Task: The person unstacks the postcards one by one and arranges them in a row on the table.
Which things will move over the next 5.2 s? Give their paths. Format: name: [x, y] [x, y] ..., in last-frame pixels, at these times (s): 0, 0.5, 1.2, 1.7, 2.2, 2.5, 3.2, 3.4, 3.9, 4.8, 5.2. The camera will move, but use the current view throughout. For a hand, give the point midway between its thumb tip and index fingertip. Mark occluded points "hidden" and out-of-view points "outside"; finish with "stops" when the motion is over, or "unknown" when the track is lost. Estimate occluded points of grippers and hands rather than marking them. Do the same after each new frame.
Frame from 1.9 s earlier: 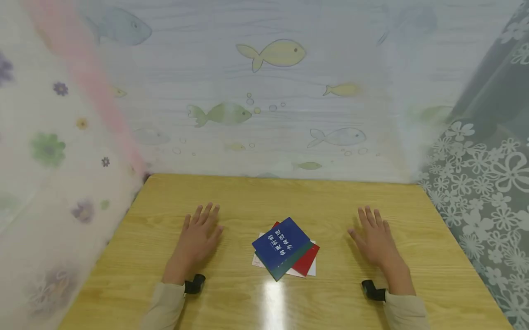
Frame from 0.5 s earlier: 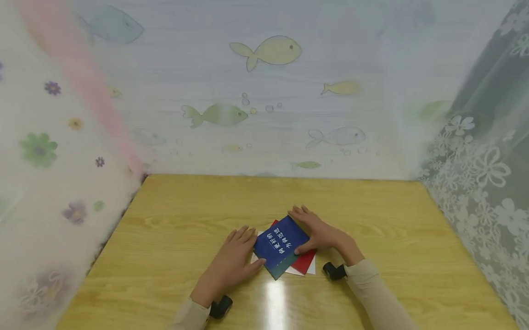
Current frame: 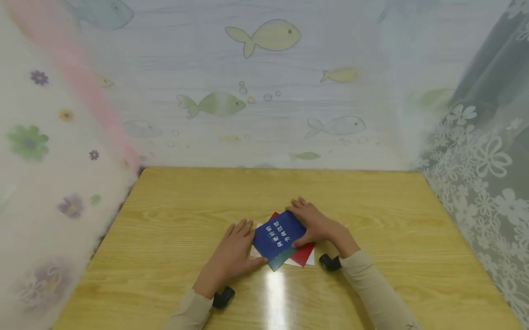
blue postcard: [279, 236] [280, 239] [276, 242] [275, 237] [275, 237] [278, 237] [277, 238] [277, 239] [277, 236] [271, 219] [270, 211]
right hand: [287, 227] [292, 235] [294, 237] [294, 234] [296, 235] [299, 236] [302, 237] [302, 237] [301, 233] [293, 218] [290, 210]

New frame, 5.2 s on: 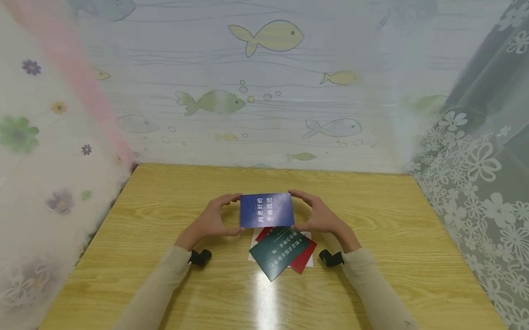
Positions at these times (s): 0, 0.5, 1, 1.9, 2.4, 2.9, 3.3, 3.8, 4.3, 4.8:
blue postcard: [267, 210] [264, 204] [259, 198] [254, 185] [253, 182] [250, 182] [246, 184] [243, 185] [238, 188] [242, 185]
left hand: [241, 212] [239, 207] [235, 199] [231, 187] [230, 183] [227, 182] [223, 183] [221, 185] [215, 186] [219, 192]
right hand: [287, 209] [284, 205] [278, 198] [272, 187] [270, 184] [267, 184] [262, 186] [260, 187] [259, 185] [267, 192]

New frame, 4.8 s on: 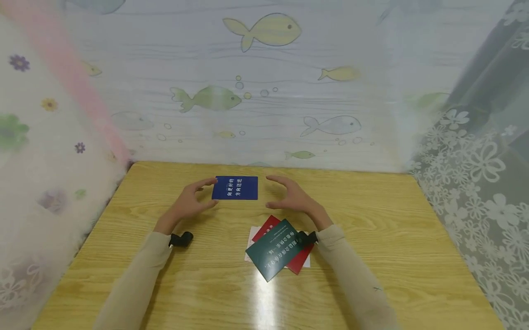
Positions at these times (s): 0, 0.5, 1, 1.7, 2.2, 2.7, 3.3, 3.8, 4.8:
dark green postcard: [276, 249] [276, 249] [278, 251] [283, 254] [286, 252] [284, 249] [284, 243] [285, 238] [287, 233]
left hand: [216, 191] [219, 217] [243, 246] [256, 261] [260, 257] [257, 252] [255, 244] [254, 239] [257, 233]
right hand: [264, 191] [275, 223] [285, 244] [298, 250] [303, 249] [302, 246] [308, 243] [311, 238] [315, 234]

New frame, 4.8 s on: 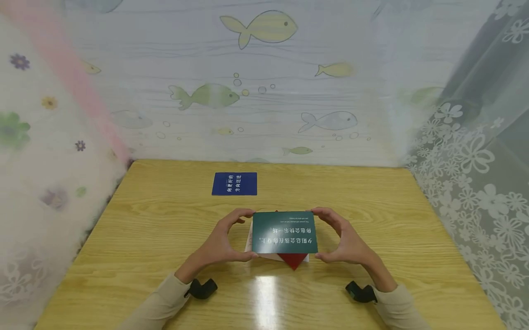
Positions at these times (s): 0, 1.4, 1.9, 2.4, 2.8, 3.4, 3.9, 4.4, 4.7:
dark green postcard: [284, 232] [281, 214] [280, 199] [279, 183] stops
left hand: [255, 234] [254, 214] [255, 199] [256, 183] stops
right hand: [311, 233] [304, 214] [301, 200] [299, 185] stops

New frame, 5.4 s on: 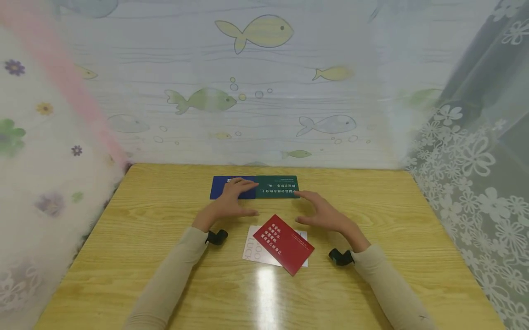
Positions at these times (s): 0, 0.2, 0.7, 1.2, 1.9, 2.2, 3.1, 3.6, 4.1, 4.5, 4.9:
red postcard: [283, 244] [283, 244] [283, 245] [279, 255] [278, 256] [277, 256] [278, 259] [277, 257] [278, 252] [285, 246] [294, 235]
left hand: [256, 199] [260, 214] [264, 246] [257, 272] [253, 256] [254, 253] [251, 260] [249, 257] [249, 253] [255, 246] [264, 235]
right hand: [292, 207] [292, 223] [293, 254] [298, 260] [302, 260] [300, 260] [299, 259] [300, 255] [304, 254] [310, 247] [319, 237]

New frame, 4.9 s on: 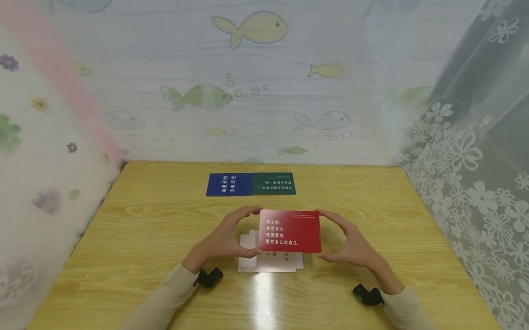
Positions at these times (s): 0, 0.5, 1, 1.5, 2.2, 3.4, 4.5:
red postcard: [290, 231] [296, 221] [305, 211] [311, 197] [316, 185] [316, 178] [316, 184]
left hand: [261, 230] [269, 220] [279, 209] [286, 195] [293, 183] [295, 179] [286, 187]
right hand: [314, 231] [319, 220] [327, 212] [330, 199] [334, 184] [333, 177] [326, 182]

